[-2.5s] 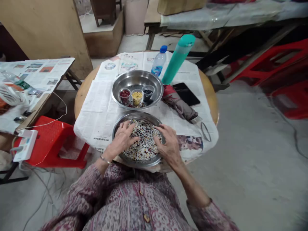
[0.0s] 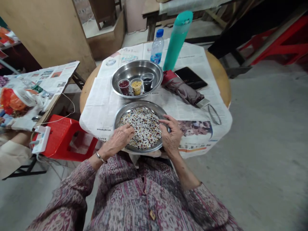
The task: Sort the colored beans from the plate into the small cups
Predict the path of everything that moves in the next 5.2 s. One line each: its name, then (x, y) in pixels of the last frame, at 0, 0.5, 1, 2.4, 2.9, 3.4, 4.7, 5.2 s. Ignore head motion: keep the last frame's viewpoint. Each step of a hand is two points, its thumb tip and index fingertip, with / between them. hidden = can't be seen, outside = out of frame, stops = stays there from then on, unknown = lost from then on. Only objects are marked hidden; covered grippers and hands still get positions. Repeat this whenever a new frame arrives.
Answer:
pinch of red beans: hidden hidden hidden hidden (140, 124) (127, 88) hidden hidden
left hand: (135, 133)/(134, 136) (142, 126)/(144, 127) (141, 117)/(145, 119) (150, 116)/(152, 118) (139, 125)/(142, 128) (127, 89)/(129, 91) (128, 126)/(131, 125) (129, 128)/(132, 128)
right hand: (161, 124)/(159, 122) (161, 124)/(158, 122) (161, 124)/(158, 122) (162, 124)/(159, 122) (161, 124)/(158, 123) (160, 125)/(158, 122) (138, 129)/(136, 128) (139, 129)/(138, 129)

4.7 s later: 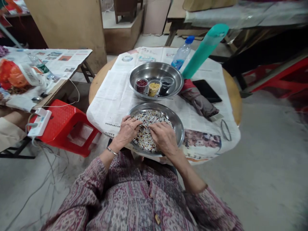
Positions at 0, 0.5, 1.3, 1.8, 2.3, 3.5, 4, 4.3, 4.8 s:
pinch of red beans: hidden hidden hidden (143, 132) (142, 128) (142, 133) (145, 81) (144, 84) hidden
pinch of black beans: hidden hidden hidden (150, 120) (149, 128) (171, 104) hidden hidden hidden
left hand: (139, 125)/(142, 125) (140, 127)/(142, 128) (137, 134)/(141, 134) (143, 134)/(144, 135) (143, 131)/(143, 125) (141, 134)/(144, 135) (143, 83)/(145, 84) (141, 86)/(145, 84) (137, 136)/(136, 136)
right hand: (151, 129)/(148, 128) (151, 129)/(149, 130) (155, 135)/(150, 135) (150, 121)/(147, 121) (147, 130)/(147, 127) (172, 105)/(169, 103) (169, 139)/(167, 135) (171, 139)/(168, 135) (172, 139)/(168, 137)

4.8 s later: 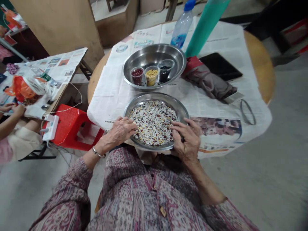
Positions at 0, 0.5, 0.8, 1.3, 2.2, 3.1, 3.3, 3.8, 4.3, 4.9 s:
pinch of red beans: hidden hidden (142, 133) (143, 128) (135, 67) hidden hidden hidden hidden hidden
left hand: (136, 132)/(136, 131) (140, 135)/(139, 136) (140, 133)/(140, 136) (140, 130)/(143, 132) (134, 68)/(137, 65) (146, 123)/(145, 112) (147, 133)/(150, 126) (163, 134)/(172, 116) (150, 120)/(153, 116) (145, 121)/(149, 123)

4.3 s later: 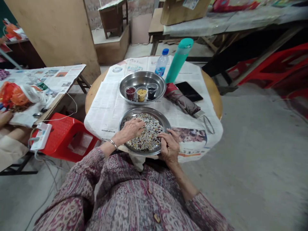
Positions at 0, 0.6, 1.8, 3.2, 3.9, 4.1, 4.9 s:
pinch of black beans: hidden hidden hidden hidden hidden (148, 118) (152, 89)
left hand: (143, 129)/(145, 126) (139, 130)/(142, 132) (129, 127)/(134, 119) (138, 137)/(139, 135) (136, 134)/(135, 135) stops
right hand: (163, 139)/(157, 138) (162, 139)/(156, 137) (136, 138)/(134, 137) (145, 141)/(142, 142) (150, 132)/(144, 133) (150, 119)/(146, 119) (153, 88)/(153, 89)

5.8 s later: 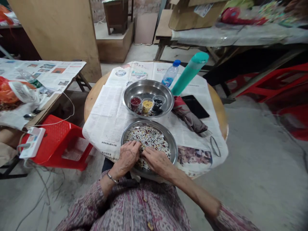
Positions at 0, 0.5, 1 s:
left hand: (139, 147)/(141, 148) (135, 144)/(140, 139) (143, 158)/(142, 142)
right hand: (145, 155)/(144, 157) (139, 141)/(139, 136) (153, 149)/(156, 140)

